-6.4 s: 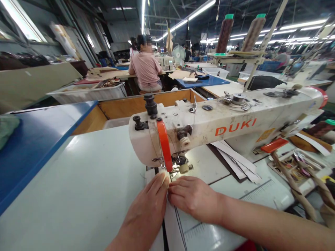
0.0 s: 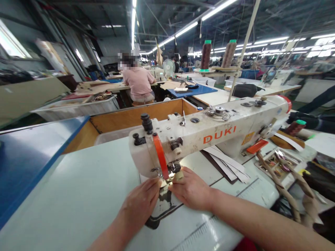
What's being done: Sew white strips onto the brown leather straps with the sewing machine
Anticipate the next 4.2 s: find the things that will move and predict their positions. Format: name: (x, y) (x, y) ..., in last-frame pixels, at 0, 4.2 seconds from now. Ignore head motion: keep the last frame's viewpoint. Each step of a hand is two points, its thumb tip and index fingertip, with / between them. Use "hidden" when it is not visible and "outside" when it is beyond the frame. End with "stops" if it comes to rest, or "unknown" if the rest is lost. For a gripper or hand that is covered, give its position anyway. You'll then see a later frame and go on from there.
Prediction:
brown zipper panel with white strips: (163, 187) outside
left hand: (156, 191)/(163, 184) outside
right hand: (172, 189)/(176, 193) outside/(191, 244)

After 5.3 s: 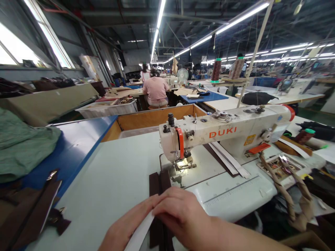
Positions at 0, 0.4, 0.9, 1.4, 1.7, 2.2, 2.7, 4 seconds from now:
brown leather straps with zipper: (160, 199) (160, 212) (169, 215) (171, 212) (172, 209) (172, 208) (171, 209) (174, 206)
white-backed brown leather strip: (141, 231) (161, 216) (169, 218) (169, 215) (171, 213) (171, 211) (171, 212) (174, 209)
left hand: (144, 221)/(157, 200) (155, 197)/(163, 185) (163, 211)/(171, 194) (163, 208)/(173, 188) (165, 206)/(174, 186) (166, 207)/(175, 187) (165, 207)/(173, 189) (164, 200)/(172, 186)
right hand: (160, 214)/(153, 219) (165, 227)/(162, 195) outside/(168, 207) outside/(169, 206) (175, 235)/(168, 208) (175, 231)/(166, 208) (175, 234)/(166, 208) (177, 231)/(173, 218)

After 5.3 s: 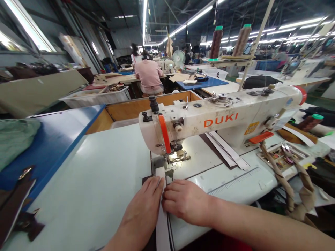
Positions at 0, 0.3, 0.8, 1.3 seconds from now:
brown leather straps with zipper: (159, 215) (163, 207) (168, 197) (169, 195)
white-backed brown leather strip: (162, 215) (166, 207) (172, 198) (173, 196)
left hand: (152, 195)/(165, 183) (156, 192)/(167, 181) (163, 179)/(171, 169) (163, 175)/(172, 167)
right hand: (163, 209)/(170, 209) (167, 203)/(173, 204) (171, 188)/(176, 190) (171, 184)/(176, 186)

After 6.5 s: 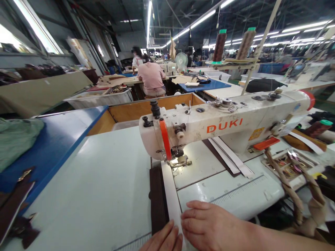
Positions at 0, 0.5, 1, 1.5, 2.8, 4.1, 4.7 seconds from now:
brown leather straps with zipper: (160, 202) (159, 198) (159, 181) (164, 173) (129, 227) (150, 202) (154, 204)
white-backed brown leather strip: (172, 202) (171, 197) (169, 181) (170, 169) (129, 208) (138, 203) (141, 203)
right hand: (187, 241)/(188, 240) (186, 239)/(188, 241) (179, 203)/(182, 206) (173, 173)/(177, 178) (195, 228)/(188, 232) (194, 166)/(198, 167) (235, 153)/(235, 150)

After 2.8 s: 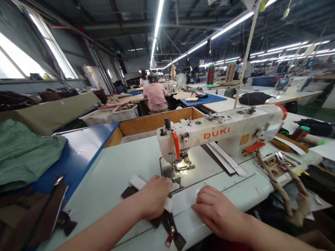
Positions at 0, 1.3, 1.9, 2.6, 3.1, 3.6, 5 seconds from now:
brown leather straps with zipper: (153, 207) (165, 194) (169, 193) (168, 200) (169, 212) (165, 215) (173, 201)
white-backed brown leather strip: (152, 194) (156, 194) (159, 192) (158, 201) (156, 210) (155, 218) (165, 194)
white-backed brown leather strip: hidden hidden hidden (211, 229) (157, 217) (164, 219) (174, 208)
left hand: (161, 204)/(169, 201) (159, 162)/(158, 163) (157, 157)/(158, 158) unknown
right hand: (200, 211)/(195, 216) (198, 167)/(201, 169) (231, 156)/(231, 154) (237, 244)/(220, 229) outside/(165, 207) (171, 234)/(164, 213) (177, 227)/(173, 215)

